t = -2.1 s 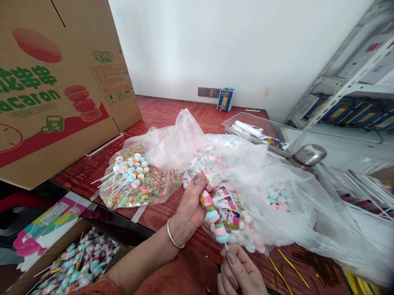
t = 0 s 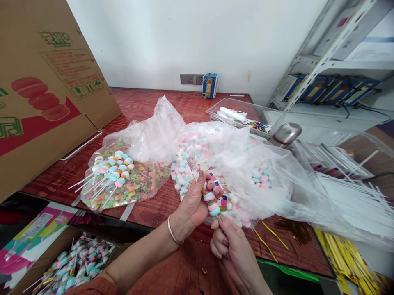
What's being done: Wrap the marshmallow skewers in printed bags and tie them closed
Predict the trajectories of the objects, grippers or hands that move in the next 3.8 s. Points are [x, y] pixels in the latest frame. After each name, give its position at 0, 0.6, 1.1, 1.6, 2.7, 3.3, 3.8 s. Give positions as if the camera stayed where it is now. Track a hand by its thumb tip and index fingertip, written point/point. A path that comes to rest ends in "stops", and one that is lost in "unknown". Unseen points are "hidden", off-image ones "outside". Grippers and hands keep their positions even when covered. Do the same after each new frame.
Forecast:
marshmallow skewer: [209, 197] [209, 193] [208, 197] [211, 194] [193, 196] [205, 192] [218, 190]
printed clear wrapper bag: [196, 172] [195, 169] [197, 169] [200, 170] [180, 176] [196, 172] [209, 170]
left hand: [203, 169]/[210, 179] [202, 166]/[211, 176] [201, 164]/[211, 175] [207, 169]/[214, 174] [185, 172]/[188, 172] [205, 175]/[208, 177] [210, 170]/[214, 167]
right hand: [221, 214]/[213, 228] [216, 215]/[215, 221] [214, 219]/[213, 230] [221, 210]/[214, 222] [212, 217]/[205, 214] [215, 214]/[208, 213] [229, 211]/[219, 219]

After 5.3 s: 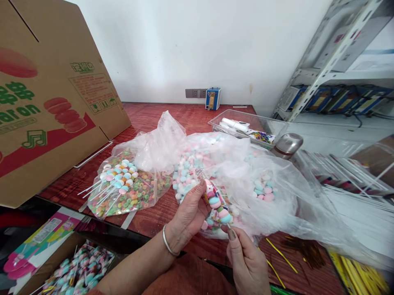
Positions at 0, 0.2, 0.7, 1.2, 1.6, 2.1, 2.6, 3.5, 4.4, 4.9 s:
marshmallow skewer: [216, 204] [217, 204] [218, 206] [219, 205] [220, 206] [215, 208] [204, 209] [209, 208] [208, 195] [205, 202]
printed clear wrapper bag: [205, 182] [205, 181] [206, 183] [208, 184] [209, 186] [204, 188] [192, 191] [201, 191] [203, 181] [198, 187]
left hand: [205, 179]/[207, 191] [206, 180]/[210, 191] [209, 184]/[209, 189] [204, 180]/[207, 187] [207, 183]/[210, 191] [204, 185]/[204, 192] [199, 195]/[202, 190] [196, 190]/[206, 185] [208, 188]/[218, 192] [207, 179]/[206, 187]
right hand: [228, 234]/[221, 235] [230, 233]/[220, 235] [234, 234]/[221, 238] [234, 235]/[221, 239] [234, 237]/[222, 242] [230, 238]/[219, 247] [216, 237]/[212, 248] [222, 236]/[216, 236] [220, 228]/[215, 230] [212, 236]/[207, 235]

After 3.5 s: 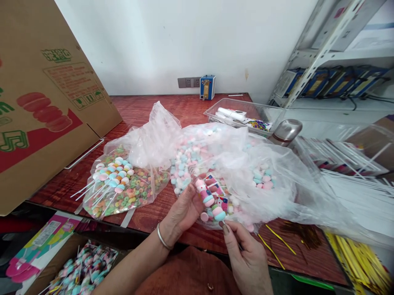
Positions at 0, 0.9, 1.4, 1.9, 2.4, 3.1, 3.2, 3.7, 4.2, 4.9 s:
marshmallow skewer: [209, 202] [208, 188] [204, 196] [210, 196] [209, 190] [214, 188] [214, 188] [182, 194] [187, 189] [193, 197]
printed clear wrapper bag: [199, 185] [201, 175] [197, 181] [204, 184] [205, 182] [211, 181] [212, 183] [180, 190] [186, 186] [193, 195]
left hand: [195, 184]/[204, 179] [207, 181]/[217, 185] [205, 172]/[205, 180] [212, 179]/[215, 181] [221, 189]/[222, 188] [223, 196]/[225, 194] [224, 198]/[224, 198] [185, 205]/[194, 205] [196, 205]/[196, 210] [201, 212]/[202, 214]
right hand: [223, 228]/[217, 228] [221, 220]/[216, 222] [213, 229]/[208, 228] [222, 220]/[215, 229] [220, 215]/[212, 220] unknown

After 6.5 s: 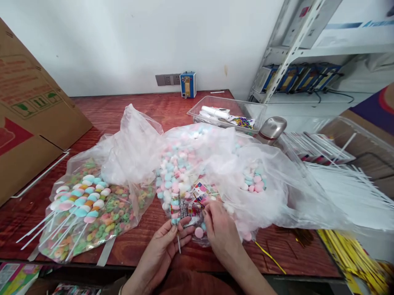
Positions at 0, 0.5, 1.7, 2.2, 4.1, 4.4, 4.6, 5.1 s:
marshmallow skewer: [175, 207] [189, 202] [214, 201] [217, 196] hidden hidden hidden hidden
printed clear wrapper bag: [175, 205] [190, 201] [216, 199] [218, 195] hidden hidden hidden hidden
gold twist tie: [208, 199] [201, 212] [206, 226] [206, 218] hidden hidden hidden hidden
printed clear wrapper bag: hidden hidden hidden hidden [193, 216] [198, 215] [193, 214] [197, 199]
left hand: [179, 224]/[183, 224] [178, 215]/[181, 226] [208, 222]/[207, 223] [204, 217]/[210, 217] unknown
right hand: [208, 210]/[203, 213] [206, 224]/[207, 235] [210, 220]/[210, 216] [211, 222]/[207, 226] [260, 239]/[254, 236] [219, 218]/[215, 205] [213, 209]/[211, 206] [219, 201]/[210, 195]

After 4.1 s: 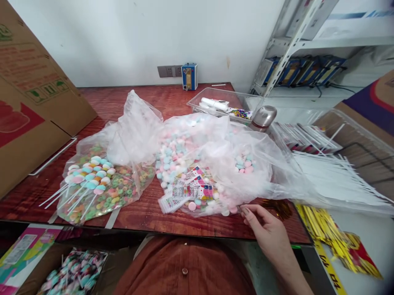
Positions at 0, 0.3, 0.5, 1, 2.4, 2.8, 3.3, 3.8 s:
printed clear wrapper bag: [188, 192] [193, 191] [189, 191] [191, 175] [199, 175] [193, 178] [187, 181] [167, 185]
right hand: [243, 209]/[239, 209] [210, 194]/[207, 183] [206, 187]/[204, 185] [209, 176]/[202, 172] [208, 183]/[203, 178] [208, 187]/[201, 176] [203, 191]/[204, 180] [193, 188]/[191, 177]

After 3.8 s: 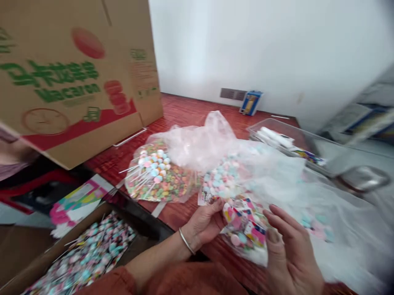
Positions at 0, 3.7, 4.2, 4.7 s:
printed clear wrapper bag: [223, 206] [223, 195] [224, 197] [229, 198]
left hand: [222, 200]/[220, 202] [233, 195]/[226, 194] [236, 197]/[229, 195] [242, 199]/[236, 197]

